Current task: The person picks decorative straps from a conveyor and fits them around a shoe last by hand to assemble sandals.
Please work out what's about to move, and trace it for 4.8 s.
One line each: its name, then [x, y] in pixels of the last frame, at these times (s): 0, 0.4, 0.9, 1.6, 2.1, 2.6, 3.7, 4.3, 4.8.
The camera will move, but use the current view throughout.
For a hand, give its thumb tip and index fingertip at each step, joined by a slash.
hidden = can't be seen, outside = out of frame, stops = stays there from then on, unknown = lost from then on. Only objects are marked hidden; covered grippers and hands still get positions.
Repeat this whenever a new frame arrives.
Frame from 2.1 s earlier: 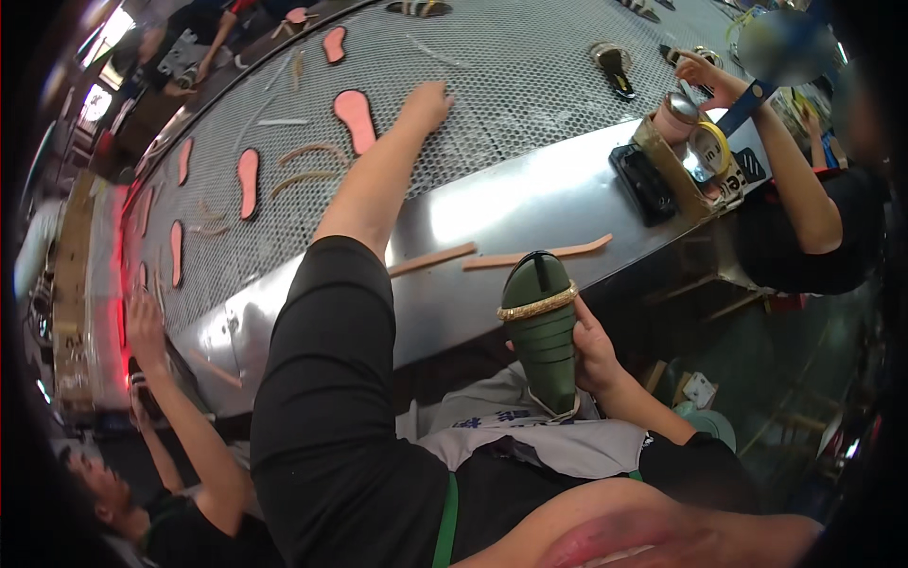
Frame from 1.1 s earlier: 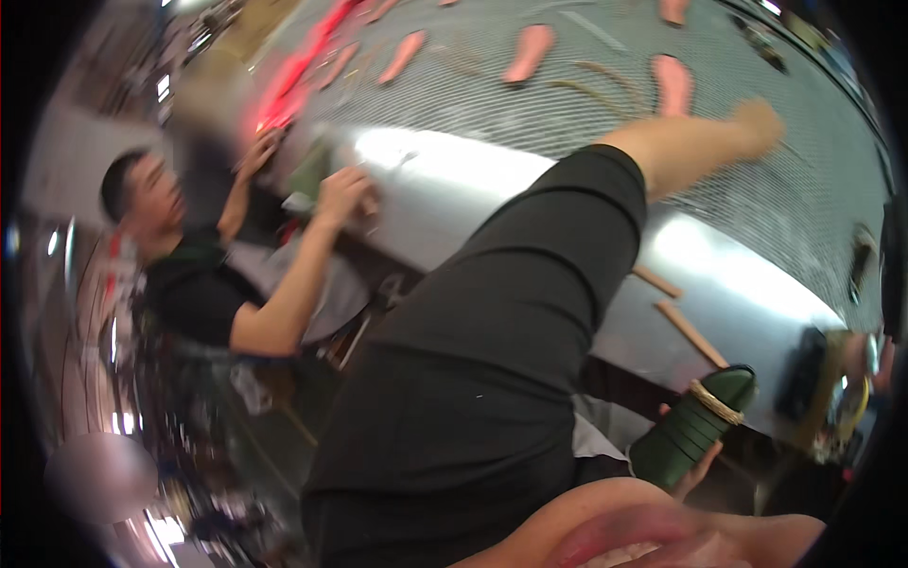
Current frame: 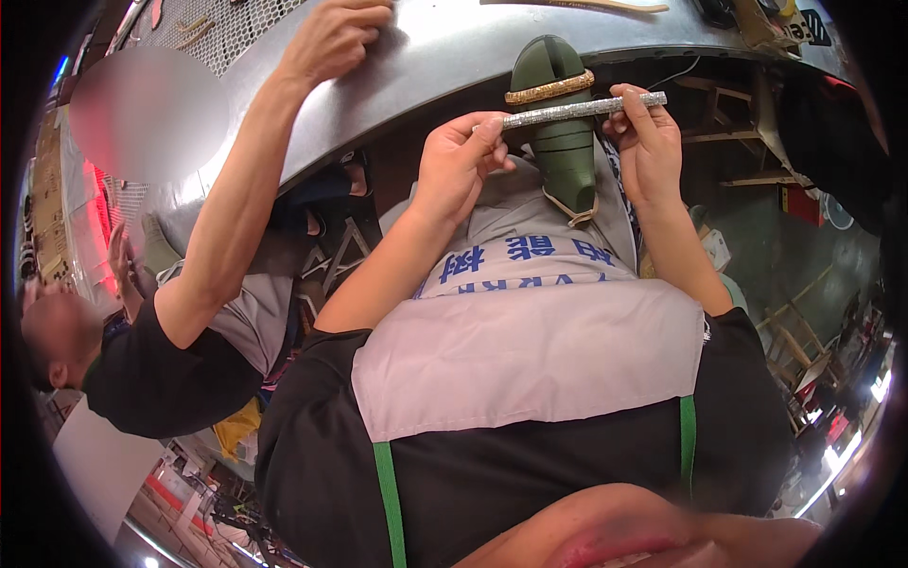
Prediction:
green shoe last: [559, 131] [559, 131] [557, 118] [524, 155] [530, 178] [561, 135] [570, 136] [582, 176] [494, 182]
gold glitter strap: [550, 88] [550, 88] [548, 81] [506, 90] [512, 106] [563, 96] [562, 85] [574, 128] [448, 109]
silver glitter strap: [582, 109] [563, 103] [552, 108] [558, 173] [587, 184] [596, 139] [566, 118] [592, 183] [488, 155]
rose-gold glitter strap: [596, 3] [596, 3] [596, 3] [596, 3] [596, 3] [596, 3] [568, 146] [594, 199] [527, 196]
black sandal sole: hidden hidden hidden [513, 36] [558, 116] hidden hidden hidden [432, 71]
left hand: [494, 119]/[511, 120] [488, 121]/[507, 118] [495, 113]/[515, 119] [462, 70]/[485, 13] [448, 93]/[491, 44] [517, 2]/outside [508, 148]/[519, 159] [559, 196]/[542, 72] [362, 109]/[436, 53]
right hand: [633, 93]/[615, 89] [639, 89]/[612, 93] [613, 82]/[585, 83] [587, 94]/[561, 100] [575, 112]/[544, 109] [598, 134]/[562, 115] [591, 128]/[555, 133] [552, 165]/[535, 147] [572, 155]/[554, 155]

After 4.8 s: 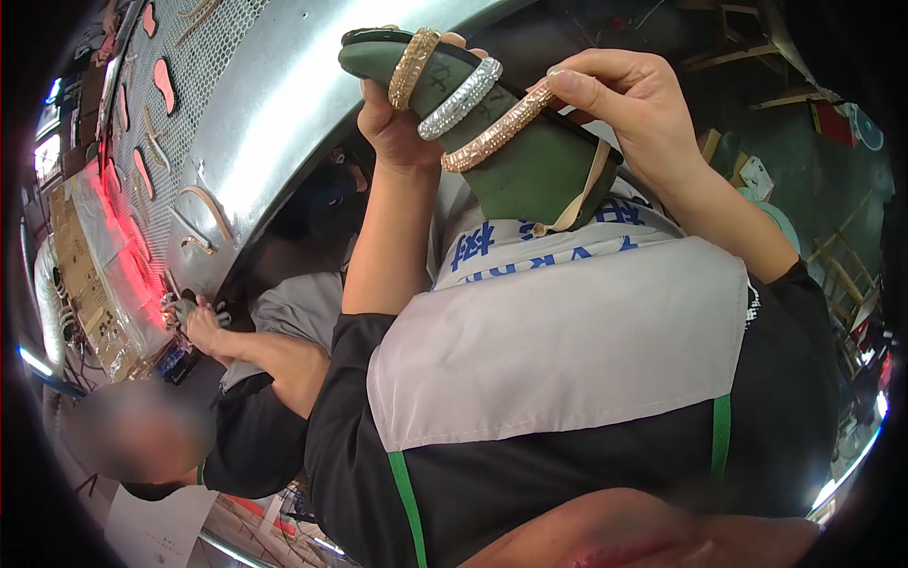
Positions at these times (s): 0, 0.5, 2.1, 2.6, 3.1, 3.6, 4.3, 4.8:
green shoe last: [490, 131] [519, 94] outside outside outside outside outside [388, 40]
gold glitter strap: [413, 67] [474, 11] hidden hidden hidden hidden hidden hidden
silver glitter strap: [461, 99] [494, 54] hidden hidden hidden hidden hidden hidden
rose-gold glitter strap: [499, 129] [518, 97] hidden hidden hidden hidden hidden hidden
black sandal sole: hidden hidden outside outside outside [249, 79] [360, 86] [410, 112]
left hand: [331, 92]/[388, 18] [441, 18]/outside outside [254, 33]/[255, 11] [247, 40]/[251, 14] [283, 123]/[266, 40] [344, 108]/[384, 52] [318, 83]/[366, 45]
right hand: [557, 79]/[543, 86] [594, 84]/[549, 90] [694, 156]/[695, 143] [709, 160]/[713, 147] [715, 152]/[721, 141] [712, 133]/[720, 122] [698, 80]/[712, 50] [423, 55]/[433, 15]

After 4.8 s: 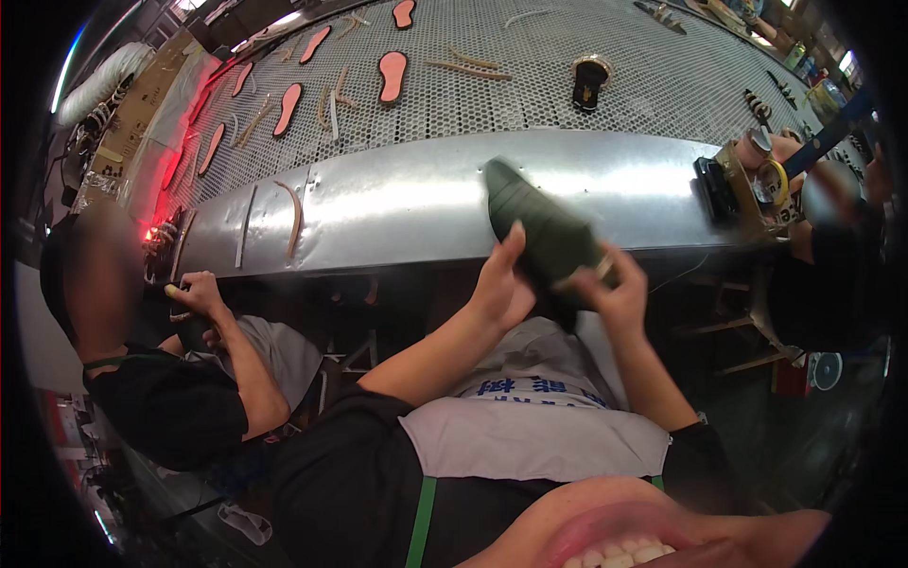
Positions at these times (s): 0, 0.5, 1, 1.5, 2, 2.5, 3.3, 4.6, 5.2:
green shoe last: [546, 234] [576, 279] [587, 299] [582, 312] [568, 318] [564, 299] [561, 305] [580, 310] [536, 304]
black sandal sole: [546, 291] [571, 296] hidden hidden hidden hidden hidden [555, 288] [553, 251]
silver glitter strap: [526, 16] [526, 16] [529, 17] [531, 18] [531, 18] [544, 62] [574, 286] [566, 282] [554, 279]
left hand: [516, 230]/[544, 230] [547, 240]/[590, 246] [591, 302]/[607, 289] [544, 274]/[546, 281] [526, 43]/[518, 29] [514, 26]/[511, 23] [520, 298]/[524, 298] [533, 289]/[541, 288] [501, 228]/[529, 203]
right hand: [583, 265]/[596, 245] [581, 314]/[591, 289] [588, 333]/[605, 286] [571, 355]/[583, 307] [568, 364]/[567, 326] [568, 348]/[567, 306] [624, 291]/[615, 286] [577, 282]/[557, 282] [596, 266]/[576, 271]

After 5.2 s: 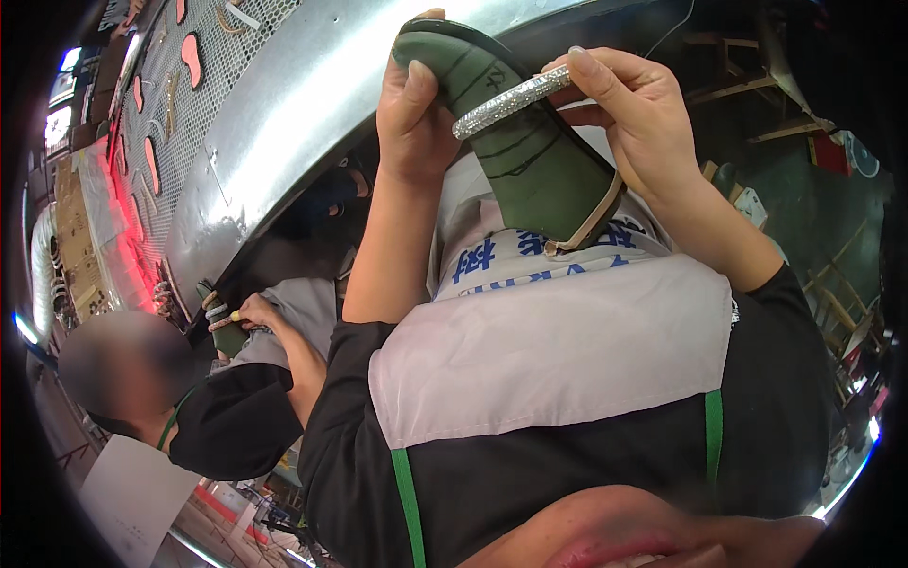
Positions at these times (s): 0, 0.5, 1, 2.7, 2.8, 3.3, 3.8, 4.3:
green shoe last: [514, 139] [528, 130] [567, 68] [548, 102] [548, 102] [557, 101] [481, 114] [509, 133]
black sandal sole: [504, 55] [529, 61] hidden hidden hidden [500, 46] outside [479, 13]
silver glitter strap: [511, 102] [522, 114] [561, 50] [543, 87] [543, 87] [548, 87] [484, 122] [509, 119]
gold glitter strap: outside outside outside [525, 60] [522, 60] [516, 64] [462, 83] [503, 73]
left hand: [405, 65]/[438, 12] [431, 53]/[463, 4] outside [468, 92]/[483, 97] [464, 94]/[481, 94] [462, 84]/[485, 84] [382, 59]/[411, 2] [421, 56]/[444, 21]
right hand: [577, 54]/[551, 70] [548, 64]/[496, 101] [621, 62]/[563, 54] [601, 18]/[578, 23] [601, 13]/[574, 19] [565, 21]/[539, 30] outside/[495, 20] [588, 36]/[551, 36]

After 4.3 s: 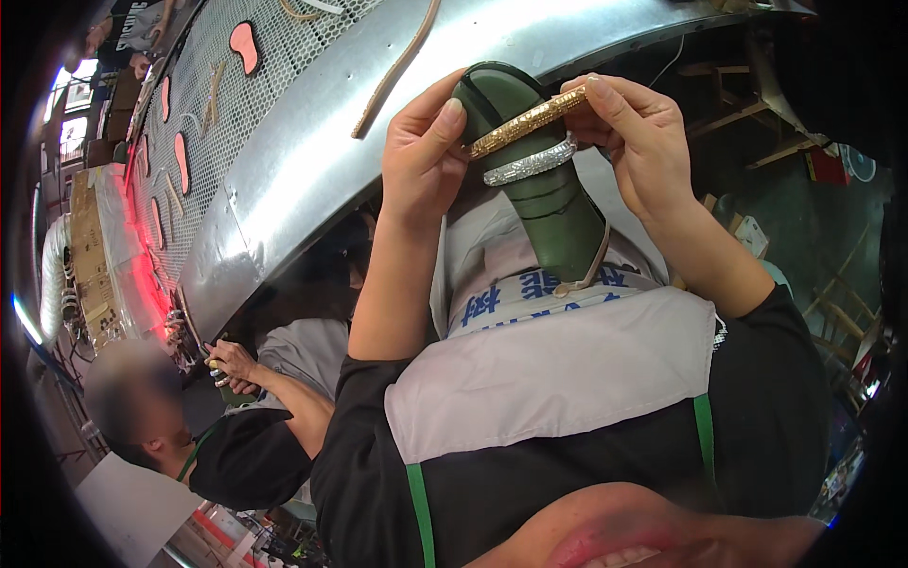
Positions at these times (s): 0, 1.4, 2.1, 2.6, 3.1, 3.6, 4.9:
green shoe last: [532, 177] [551, 152] [573, 164] [503, 207] [496, 275] [550, 229] [591, 218]
black sandal sole: [504, 67] hidden hidden hidden [405, 211] hidden [360, 85]
silver glitter strap: [531, 165] [546, 140] [549, 139] [487, 182] [473, 252] [543, 232] [298, 38]
gold glitter strap: [526, 122] [534, 116] [531, 110] [457, 152] [432, 217] [525, 201] [275, 36]
rose-gold glitter strap: [399, 68] [565, 158] [545, 176] [510, 216] [505, 300] [564, 268] [327, 42]
left hand: [454, 106]/[472, 73] [507, 184]/[514, 195] [525, 199]/[529, 194] [392, 178]/[430, 92] [383, 227]/[400, 171] [447, 201]/[510, 138] [339, 27]/[352, 16]
right hand: [599, 87]/[568, 88] [639, 121]/[617, 124] [550, 192]/[526, 189] [565, 171]/[546, 169] [560, 231]/[547, 225] [638, 253]/[598, 213] [635, 266]/[622, 226]

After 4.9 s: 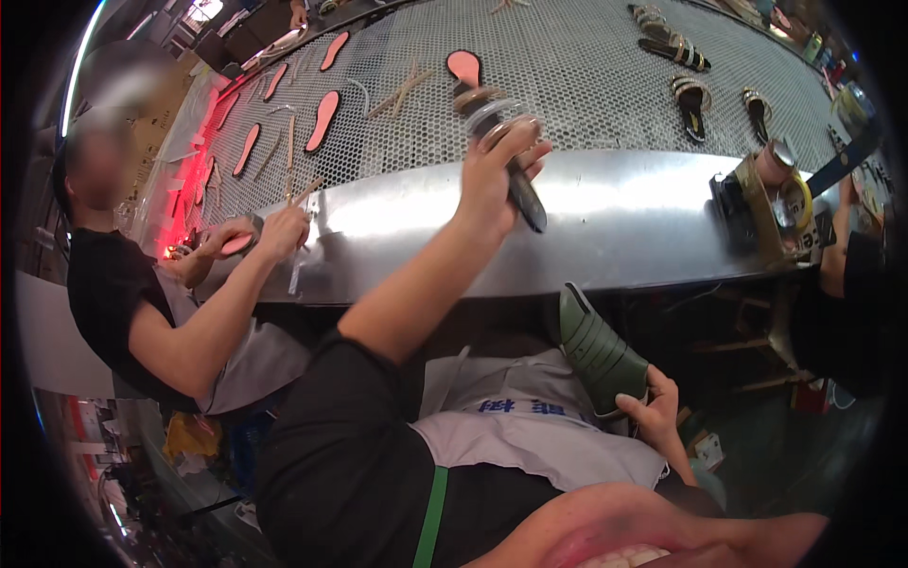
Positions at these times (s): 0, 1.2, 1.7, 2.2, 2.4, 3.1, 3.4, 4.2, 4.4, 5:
green shoe last: [603, 352] [510, 302] [558, 330] [554, 325] [559, 331] [554, 346] [554, 346] [554, 346] [556, 354] [512, 386]
black sandal sole: [514, 177] [546, 86] hidden hidden hidden hidden hidden hidden hidden hidden
silver glitter strap: [492, 114] [547, 55] hidden hidden hidden hidden hidden hidden hidden hidden
gold glitter strap: [478, 98] [546, 48] hidden hidden hidden hidden hidden hidden hidden hidden
rose-gold glitter strap: [509, 132] [545, 63] hidden hidden hidden hidden hidden hidden hidden hidden
black sandal sole: [464, 68] [496, 352] hidden hidden hidden hidden hidden hidden [530, 297] [528, 282]
gold glitter strap: [403, 91] [403, 91] hidden hidden hidden [581, 267] [571, 314] [566, 309] [561, 316] [526, 303]
left hand: [516, 124]/[524, 119] [499, 286]/[519, 280] [552, 310]/[582, 312] [555, 336]/[567, 325] [511, 335]/[499, 328] [500, 268]/[502, 265] [495, 317]/[515, 319] [509, 314]/[525, 317] [509, 317]/[532, 313] [498, 316]/[521, 275]
right hand: [621, 398]/[622, 367] [566, 381]/[587, 379] [628, 325]/[633, 304] [540, 371]/[546, 328] [547, 375]/[552, 330] [589, 322]/[595, 285] [601, 309]/[592, 305] [611, 295]/[598, 292] [591, 287]/[572, 284] [583, 313]/[560, 315]

